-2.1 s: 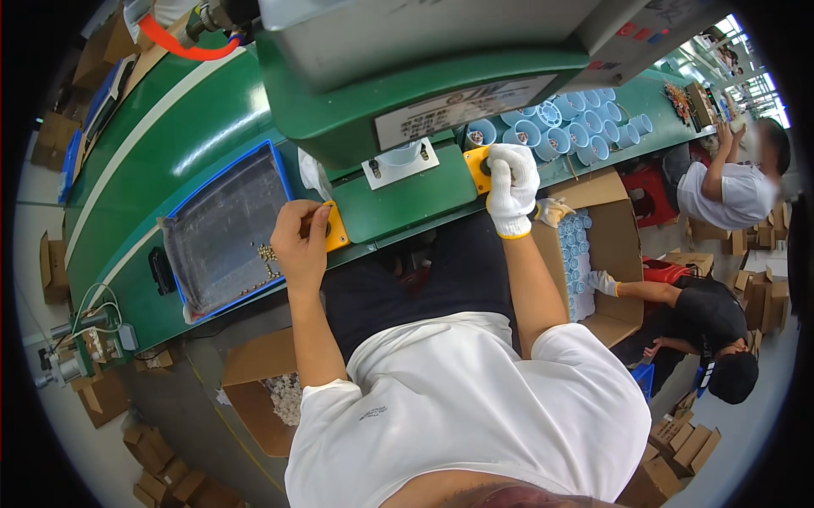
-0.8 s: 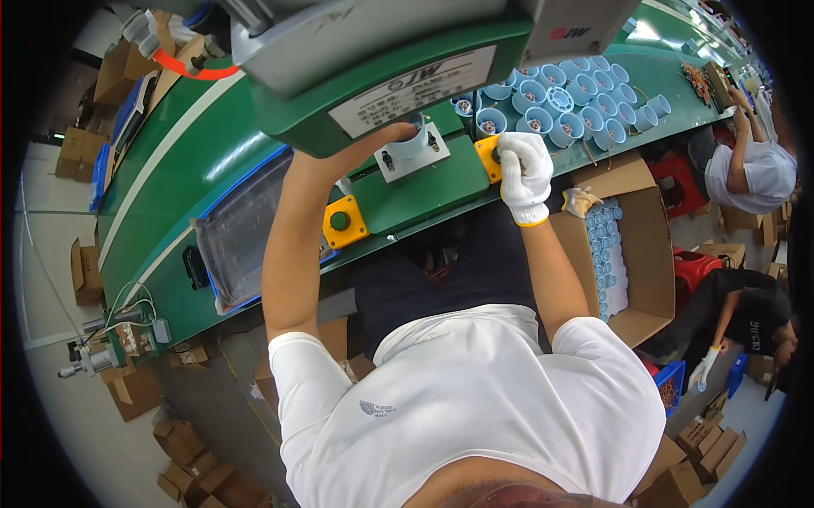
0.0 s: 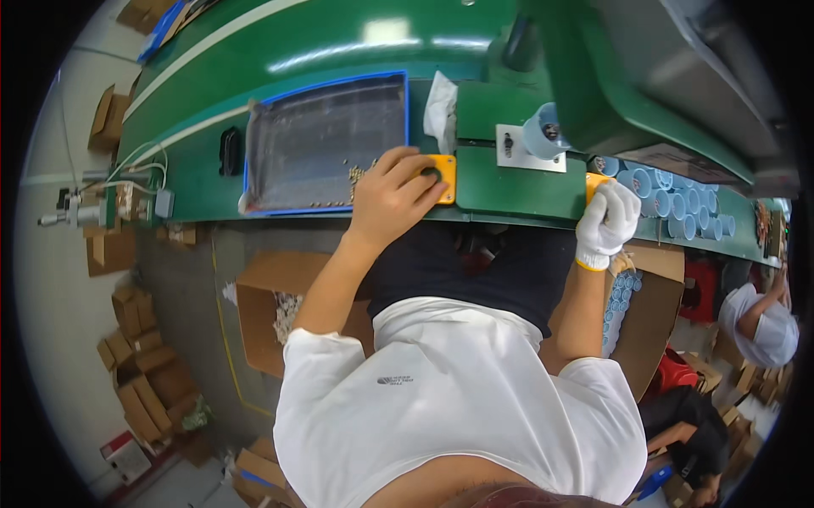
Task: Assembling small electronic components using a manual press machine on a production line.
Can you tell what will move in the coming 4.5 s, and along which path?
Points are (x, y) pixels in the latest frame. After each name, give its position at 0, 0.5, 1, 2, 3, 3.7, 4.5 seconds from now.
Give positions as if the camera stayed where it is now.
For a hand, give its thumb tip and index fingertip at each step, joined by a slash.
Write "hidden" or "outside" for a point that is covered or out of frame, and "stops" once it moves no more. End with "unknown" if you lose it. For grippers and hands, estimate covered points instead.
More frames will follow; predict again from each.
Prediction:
light blue plastic cup housing: (658, 203) (658, 203) (658, 203) (658, 203) (658, 203) (647, 212) (546, 114)
left hand: (435, 179)/(429, 168) (338, 161)/(339, 152) (383, 139)/(385, 133) (443, 139)/(439, 137) (429, 132)/(429, 131) (449, 139)/(447, 130) (459, 145)/(453, 137)
right hand: (602, 190)/(602, 183) (606, 191)/(607, 178) (596, 188)/(601, 178) (631, 76)/(640, 77) (592, 321)/(605, 303) (636, 219)/(649, 218) (532, 123)/(559, 96)

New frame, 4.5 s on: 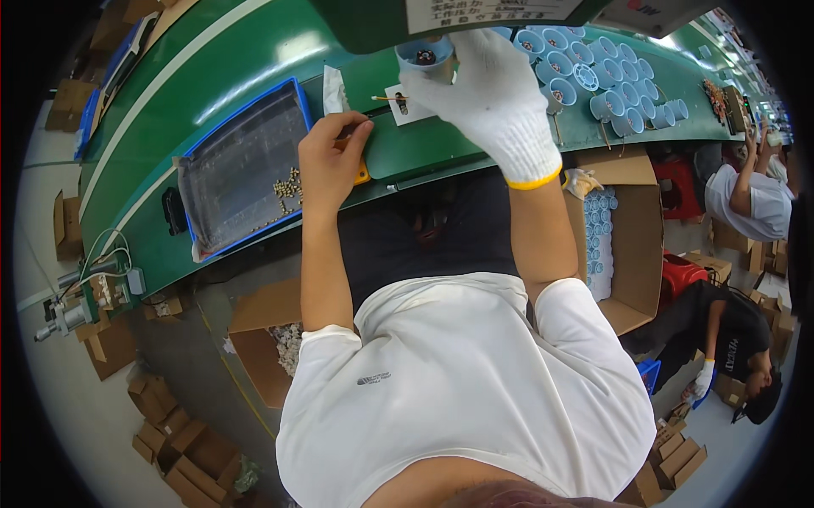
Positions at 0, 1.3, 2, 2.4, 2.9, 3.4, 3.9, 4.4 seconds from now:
light blue plastic cup housing: (425, 58) (428, 88) stops
left hand: (366, 124)/(359, 118) (350, 147)/(344, 145) (360, 130)/(357, 124) (367, 133)/(362, 130) (422, 63)/(414, 45) (418, 72)/(411, 49) (354, 165)/(344, 158) (323, 165)/(309, 147)
right hand: (412, 72)/(431, 36) (515, 126)/(524, 108) (508, 119)/(507, 110) (516, 124)/(520, 113) (519, 123)/(519, 114) (515, 125)/(516, 114) (525, 124)/(522, 116) (519, 123)/(522, 112)

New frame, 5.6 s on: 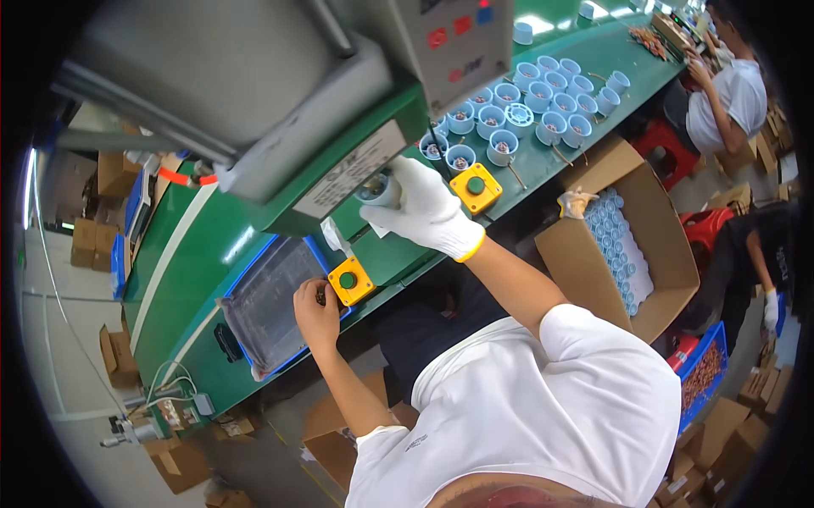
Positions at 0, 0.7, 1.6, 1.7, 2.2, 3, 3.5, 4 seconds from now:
light blue plastic cup housing: (501, 147) hidden (381, 189) (378, 192) (376, 186) (381, 197) stops
left hand: (328, 287)/(326, 287) (326, 289)/(323, 289) (327, 290)/(324, 288) (324, 289)/(321, 285) (319, 286)/(319, 281) (342, 283)/(340, 280) (350, 256)/(349, 262) (358, 262)/(351, 259)
right hand: (372, 213)/(371, 151) (407, 82)/(415, 71) (374, 210)/(379, 162) (371, 208)/(371, 164) (383, 202)/(376, 167) (473, 183)/(469, 175) (486, 169)/(480, 155) (485, 170)/(478, 160)

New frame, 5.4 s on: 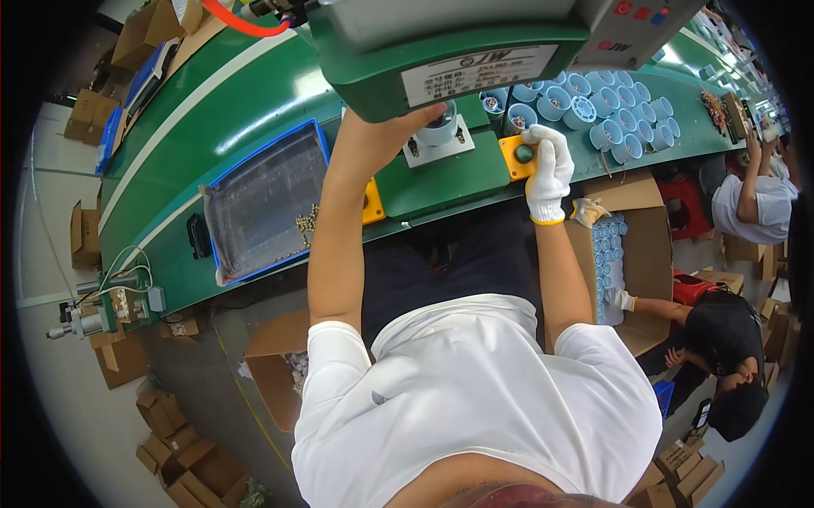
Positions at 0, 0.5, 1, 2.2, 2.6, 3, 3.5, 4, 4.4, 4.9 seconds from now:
light blue plastic cup housing: (436, 124) (436, 124) (436, 124) (436, 124) (436, 124) (436, 124) (436, 124) (436, 124) (436, 124) (428, 106)
left hand: (440, 108)/(428, 102) (417, 182)/(414, 169) (440, 160)/(435, 153) (435, 118)/(422, 110) (429, 120)/(420, 90) (372, 200)/(365, 196) (303, 204)/(300, 196) (299, 222)/(296, 216) (285, 225)/(282, 224) (283, 218)/(281, 216)
right hand: (543, 140)/(533, 131) (545, 140)/(535, 130) (543, 140)/(534, 131) (538, 140)/(528, 134) (539, 142)/(530, 133) (529, 155)/(526, 149) (546, 152)/(541, 137) (541, 150)/(537, 137) (525, 152)/(524, 144) (416, 124)/(434, 85)

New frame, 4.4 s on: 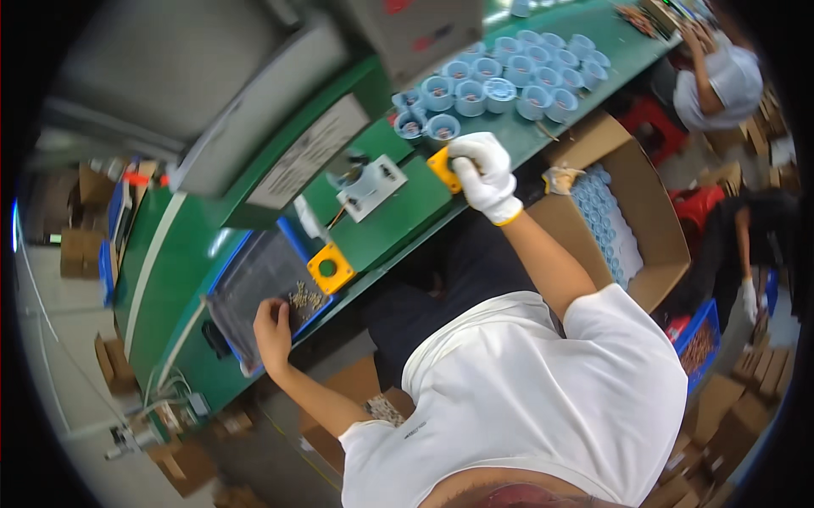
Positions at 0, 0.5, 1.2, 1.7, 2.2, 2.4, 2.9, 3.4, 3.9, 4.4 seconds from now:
light blue plastic cup housing: (441, 130) (441, 130) (441, 130) (450, 118) (352, 168) (355, 171) stops
left hand: (282, 304)/(280, 304) (279, 298)/(277, 298) (281, 300)/(278, 302) (276, 298)/(272, 293) (280, 296)/(274, 295) (281, 296)/(276, 296) (291, 297)/(284, 296) (326, 268)/(321, 266) (336, 235)/(331, 232) (338, 238)/(332, 234)
right hand: (459, 159)/(455, 152) (342, 183)/(343, 141) (421, 66)/(419, 63) (456, 140)/(459, 112) (354, 188)/(352, 143) (354, 189)/(352, 144) (394, 182)/(394, 139) (461, 163)/(459, 142) (461, 153)/(455, 145) (465, 150)/(454, 145)

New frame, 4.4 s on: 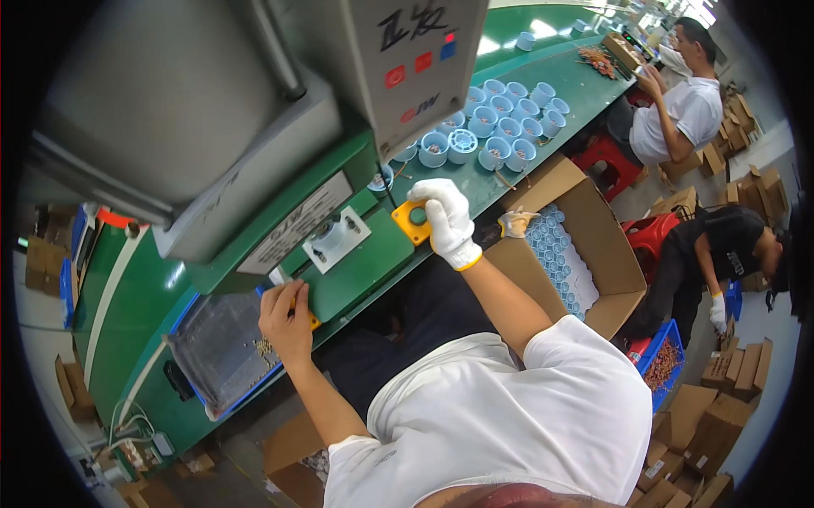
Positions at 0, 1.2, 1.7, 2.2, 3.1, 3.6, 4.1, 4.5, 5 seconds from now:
light blue plastic cup housing: (404, 144) (404, 144) (404, 144) (404, 144) (404, 144) hidden hidden hidden (340, 230)
left hand: (303, 285)/(297, 281) (310, 260)/(297, 248) (303, 310)/(288, 305) (251, 338)/(248, 331) (293, 300)/(291, 296) (309, 287)/(305, 286) (314, 286)/(308, 280) (313, 289)/(307, 284) (307, 288)/(300, 284)
right hand: (430, 201)/(418, 195) (433, 203)/(423, 197) (440, 199)/(429, 194) (446, 196)/(432, 195) (336, 245)/(348, 174) (326, 229)/(334, 209) (373, 99)/(376, 96) (420, 142)/(423, 136) (347, 247)/(356, 192)

